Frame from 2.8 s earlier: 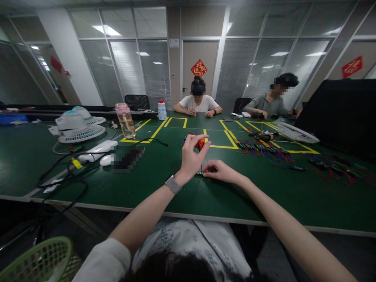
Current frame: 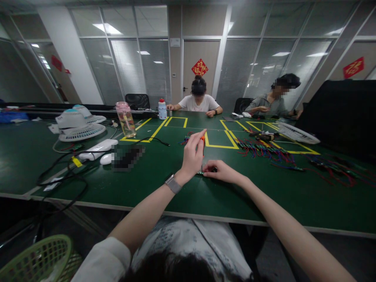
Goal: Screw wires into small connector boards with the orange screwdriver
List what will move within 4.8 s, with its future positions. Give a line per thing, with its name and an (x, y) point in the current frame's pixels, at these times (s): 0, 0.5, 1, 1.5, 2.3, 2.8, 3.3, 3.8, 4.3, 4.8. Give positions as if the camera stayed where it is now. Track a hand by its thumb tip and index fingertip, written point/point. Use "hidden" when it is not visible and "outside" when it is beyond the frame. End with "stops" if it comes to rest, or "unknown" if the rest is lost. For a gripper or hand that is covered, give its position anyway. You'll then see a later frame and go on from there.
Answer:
orange screwdriver: (202, 143) (202, 143) (202, 144) (202, 144) (203, 144) (203, 144) (202, 144) (198, 143) (196, 143) (193, 141)
left hand: (203, 140)/(209, 131) (203, 140)/(209, 132) (208, 142)/(211, 133) (206, 141)/(210, 133) (207, 141)/(210, 134) (206, 142)/(211, 135) (206, 142)/(210, 134) (201, 139)/(204, 133) (199, 138)/(201, 132) (197, 137)/(199, 132)

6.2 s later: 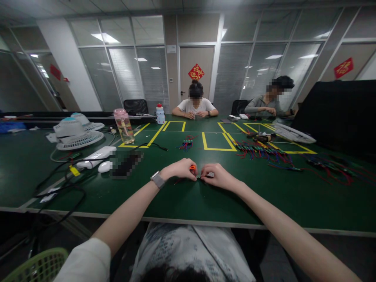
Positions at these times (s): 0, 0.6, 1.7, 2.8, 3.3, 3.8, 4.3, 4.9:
orange screwdriver: (193, 168) (193, 170) (197, 173) (209, 175) (205, 171) stops
small connector board with wires: (200, 177) (202, 177) (205, 177) (219, 172) (221, 171) (272, 169) (277, 170) (283, 171)
left hand: (196, 180)/(197, 176) (198, 179)/(198, 174) (200, 175)/(201, 174) (213, 174)/(214, 171) (209, 170)/(210, 169) stops
right hand: (202, 178)/(203, 181) (207, 172)/(207, 176) (215, 167)/(215, 169) (220, 170)/(222, 172) (221, 169)/(223, 170) (268, 167)/(270, 169) unknown

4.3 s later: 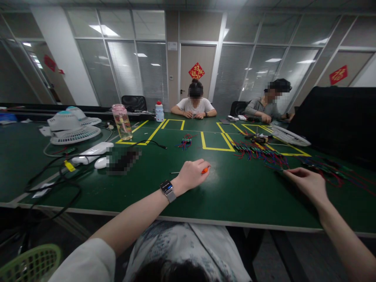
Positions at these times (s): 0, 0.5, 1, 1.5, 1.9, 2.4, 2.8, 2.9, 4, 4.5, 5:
small connector board with wires: (274, 171) (280, 173) stops

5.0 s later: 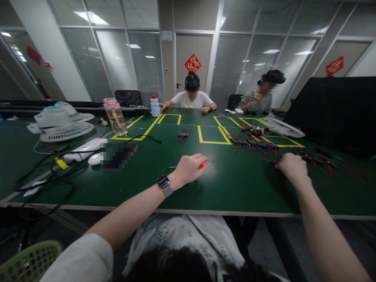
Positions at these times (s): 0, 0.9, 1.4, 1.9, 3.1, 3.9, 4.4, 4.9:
small connector board with wires: (276, 165) (278, 166) (279, 167) (279, 166) (291, 168) (286, 168) (286, 169) (291, 169)
right hand: (277, 163)/(281, 164) (280, 170)/(278, 169) (281, 169)/(279, 169) (281, 168)/(279, 167) (295, 170)/(293, 171) (290, 169)/(287, 170) (289, 171)/(286, 172) (295, 171)/(290, 170)

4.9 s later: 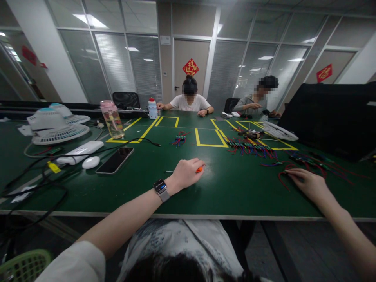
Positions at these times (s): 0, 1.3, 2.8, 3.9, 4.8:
orange screwdriver: (199, 169) (200, 169) (201, 179) stops
left hand: (203, 168)/(204, 167) (203, 168)/(204, 168) (204, 178)/(205, 175) stops
right hand: (289, 174)/(285, 173) (285, 173)/(280, 169) (188, 148)/(189, 136) (183, 144)/(185, 137) (190, 141)/(189, 141)

